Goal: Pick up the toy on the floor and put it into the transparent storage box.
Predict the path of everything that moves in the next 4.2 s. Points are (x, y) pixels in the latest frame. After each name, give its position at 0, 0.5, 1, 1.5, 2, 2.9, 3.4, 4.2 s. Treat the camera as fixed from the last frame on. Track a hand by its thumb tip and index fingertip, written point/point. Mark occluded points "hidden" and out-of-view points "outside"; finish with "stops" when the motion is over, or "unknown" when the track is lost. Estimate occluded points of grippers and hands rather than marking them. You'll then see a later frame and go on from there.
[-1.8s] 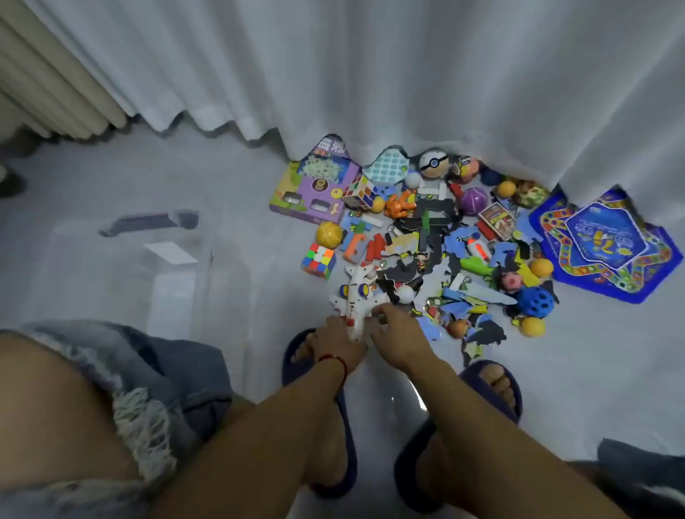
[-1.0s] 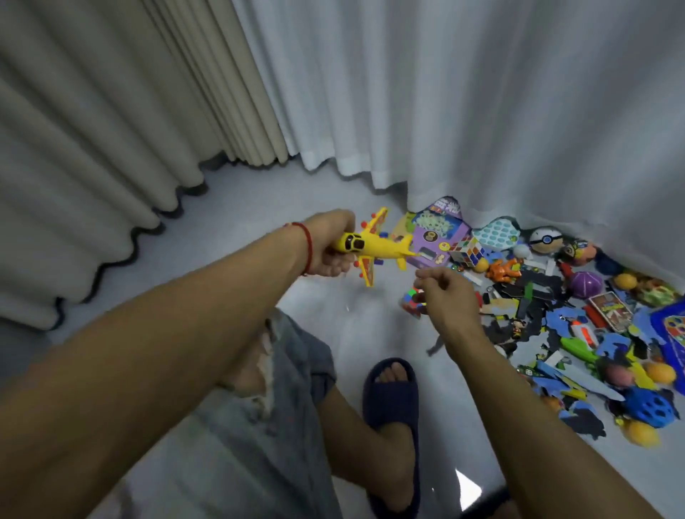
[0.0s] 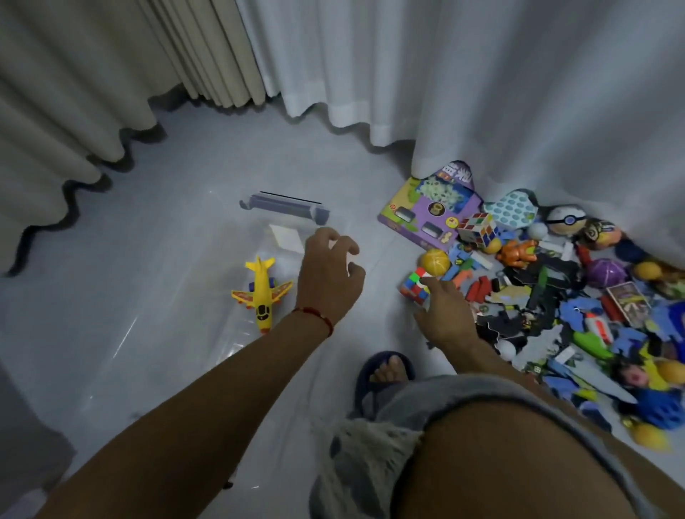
stickerless puzzle cube: (417, 285) (401, 266) (260, 270) (308, 281) stops
large yellow ball: (433, 262) (433, 262) (431, 263) (429, 263) (356, 230) hidden hidden hidden
white-edged puzzle cube: (477, 230) (477, 230) (477, 230) (477, 230) (477, 230) (470, 235) (384, 249) (288, 280)
left hand: (351, 268)/(356, 252) (373, 274)/(356, 227) (257, 261)/(256, 266) (289, 247)/(290, 236) (365, 236)/(352, 220) (369, 257)/(329, 221) (409, 276)/(382, 215) (445, 235)/(445, 215)
right hand: (417, 309)/(424, 281) (392, 265)/(409, 246) (386, 238)/(377, 234) (433, 270)/(430, 255) (381, 218)/(368, 218) (476, 249)/(482, 224) (402, 225)/(399, 237) (537, 265)/(543, 275)

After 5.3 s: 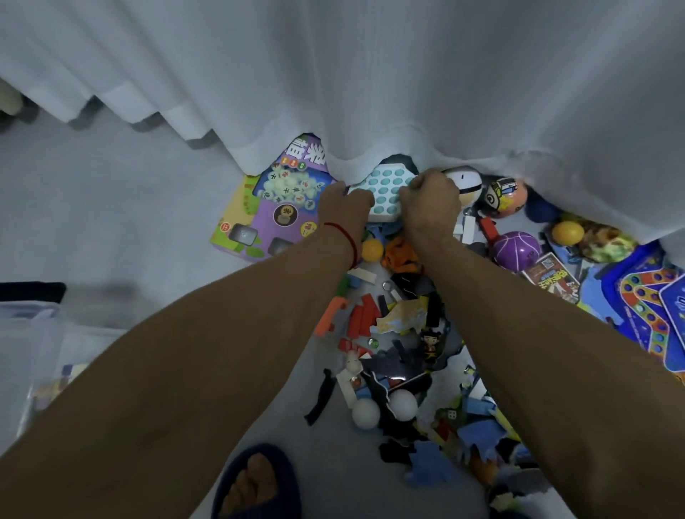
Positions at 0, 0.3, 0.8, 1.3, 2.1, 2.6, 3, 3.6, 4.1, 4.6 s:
teal pop-it toy: (384, 190) (368, 222) outside outside stops
white Poke Ball: (463, 185) (463, 185) (463, 185) (463, 185) (463, 185) (440, 220) (407, 267) outside hidden hidden
purple ball: (516, 251) (516, 251) (516, 251) (516, 251) (516, 251) (519, 248) (518, 294) outside hidden hidden
left hand: (369, 198)/(360, 197) (354, 232)/(350, 221) outside outside (457, 289)/(450, 263) (464, 203)/(475, 168) (446, 251)/(407, 243) outside outside/(68, 497) (502, 296)/(495, 286)
right hand: (407, 185)/(416, 183) (409, 221)/(414, 224) outside outside (606, 323)/(596, 311) (505, 259)/(523, 230) (519, 259)/(493, 279) unknown

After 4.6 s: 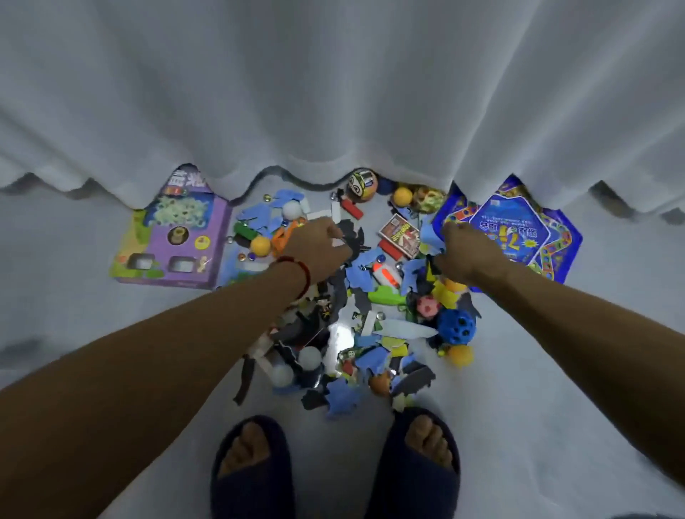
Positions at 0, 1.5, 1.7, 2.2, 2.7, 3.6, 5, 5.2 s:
pink and black patterned ball: (362, 184) outside hidden hidden hidden hidden outside outside
dark blue ball: (385, 186) hidden hidden hidden (387, 184) (381, 187) outside hidden
small yellow cube: hidden hidden hidden hidden (403, 181) (399, 177) outside outside
blue perforated ball: (456, 326) (456, 326) (456, 326) (456, 326) (456, 326) (456, 326) outside outside
orange ping-pong ball: (402, 197) (402, 197) (402, 197) (402, 197) (402, 197) hidden (80, 367) outside
left hand: (345, 245)/(341, 241) outside outside (298, 306)/(306, 300) (390, 197)/(395, 165) (389, 193)/(386, 178) outside outside
right hand: (437, 259)/(450, 238) outside (16, 388)/(63, 362) (443, 298)/(445, 288) (422, 175)/(415, 154) (401, 184)/(410, 169) outside outside

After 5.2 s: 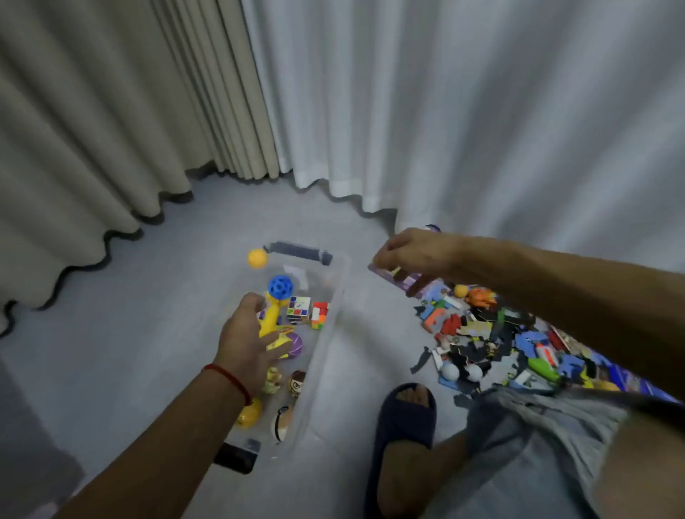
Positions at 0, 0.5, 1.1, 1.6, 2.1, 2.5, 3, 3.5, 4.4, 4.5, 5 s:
handful of puzzle pieces with white ball: hidden hidden hidden hidden hidden hidden hidden hidden hidden (482, 363) (464, 349)
left hand: (270, 303)/(272, 305) (418, 292)/(422, 293) (333, 266)/(339, 265) (256, 251)/(250, 241) (253, 215)/(247, 216) (263, 253)/(251, 235) (248, 244)/(241, 242) (262, 233)/(260, 225) (480, 335)/(468, 322) (460, 345)/(452, 325) (449, 353)/(447, 321)
right hand: (376, 261)/(379, 265) (623, 338)/(616, 335) (433, 264)/(417, 247) (335, 224)/(326, 212) (286, 213)/(282, 197) (250, 214)/(241, 194) (253, 210)/(256, 216) (300, 266)/(296, 268) (521, 357)/(514, 343) (492, 376)/(490, 347) (468, 366)/(459, 339)

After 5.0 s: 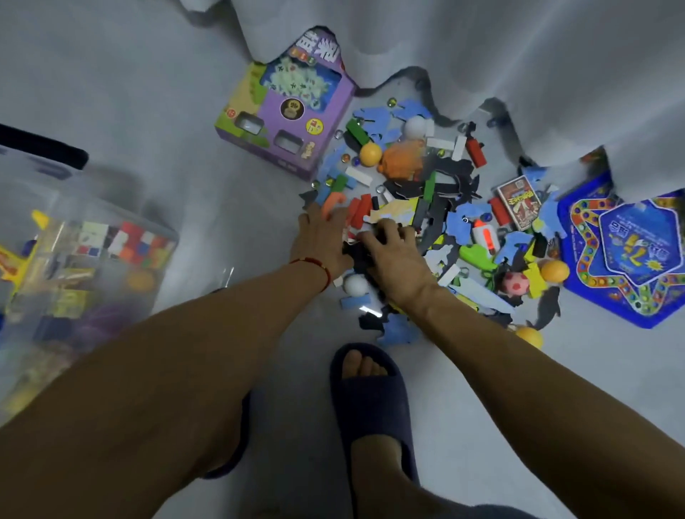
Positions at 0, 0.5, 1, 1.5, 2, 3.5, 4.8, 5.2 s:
handful of dark puzzle pieces and small toys: (334, 219) (345, 222) (37, 133) outside hidden hidden hidden hidden
handful of puzzle pieces with white ball: (369, 251) (385, 221) (219, 131) hidden hidden hidden hidden hidden
left hand: (348, 261)/(346, 212) (344, 241)/(345, 229) (45, 187)/(49, 184) outside (417, 279)/(394, 266) (375, 255)/(368, 263) (198, 242)/(209, 263) (335, 366)/(334, 338)
right hand: (376, 271)/(365, 235) (392, 222)/(388, 217) (193, 92)/(207, 119) outside (496, 309)/(491, 311) (453, 283)/(461, 268) (350, 280)/(352, 285) (439, 372)/(453, 350)

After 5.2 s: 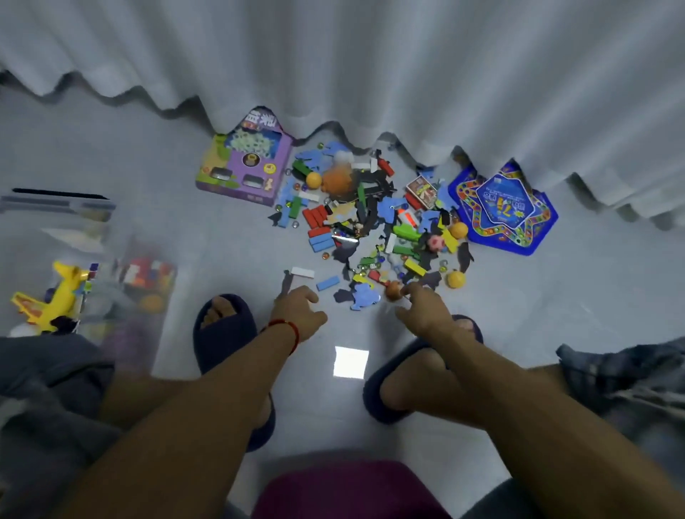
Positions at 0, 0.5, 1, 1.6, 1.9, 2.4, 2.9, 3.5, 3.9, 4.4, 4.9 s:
bunch of blue and black puzzle pieces: (362, 295) (362, 295) (355, 295) (343, 305) (333, 307) (118, 224) hidden hidden hidden hidden hidden
long black puzzle piece: (286, 284) (286, 284) (286, 284) (286, 284) (286, 284) hidden hidden (288, 276) (282, 274) (315, 286) (353, 299)
left hand: (323, 315)/(318, 300) (338, 297)/(333, 275) (347, 298)/(334, 279) (337, 309)/(331, 300) (331, 313)/(327, 298) (84, 209)/(105, 198) (152, 211)/(159, 211) (288, 290)/(278, 275) (282, 284)/(278, 266) (306, 283)/(303, 277) (359, 270)/(347, 282)
right hand: (398, 306)/(405, 293) (389, 293)/(393, 284) (355, 302)/(369, 278) (345, 309)/(352, 296) (329, 318)/(335, 311) (101, 222)/(120, 226) (217, 231)/(202, 247) (394, 294)/(407, 287) (399, 286)/(428, 272) (404, 294)/(424, 277) (426, 286)/(437, 277)

